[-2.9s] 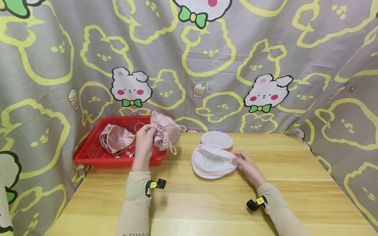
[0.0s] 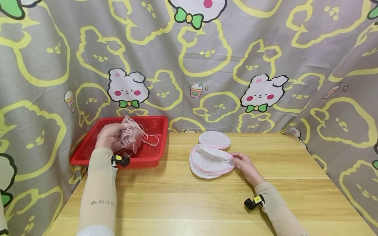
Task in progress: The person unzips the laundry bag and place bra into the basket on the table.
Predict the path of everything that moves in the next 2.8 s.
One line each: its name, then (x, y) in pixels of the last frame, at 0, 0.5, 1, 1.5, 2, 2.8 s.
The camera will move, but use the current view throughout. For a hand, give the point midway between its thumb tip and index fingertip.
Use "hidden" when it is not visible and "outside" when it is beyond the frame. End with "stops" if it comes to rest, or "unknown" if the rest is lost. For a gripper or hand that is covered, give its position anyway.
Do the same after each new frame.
pink satin bra: (132, 134) (133, 138) (131, 140) (128, 143) (130, 146) (130, 146)

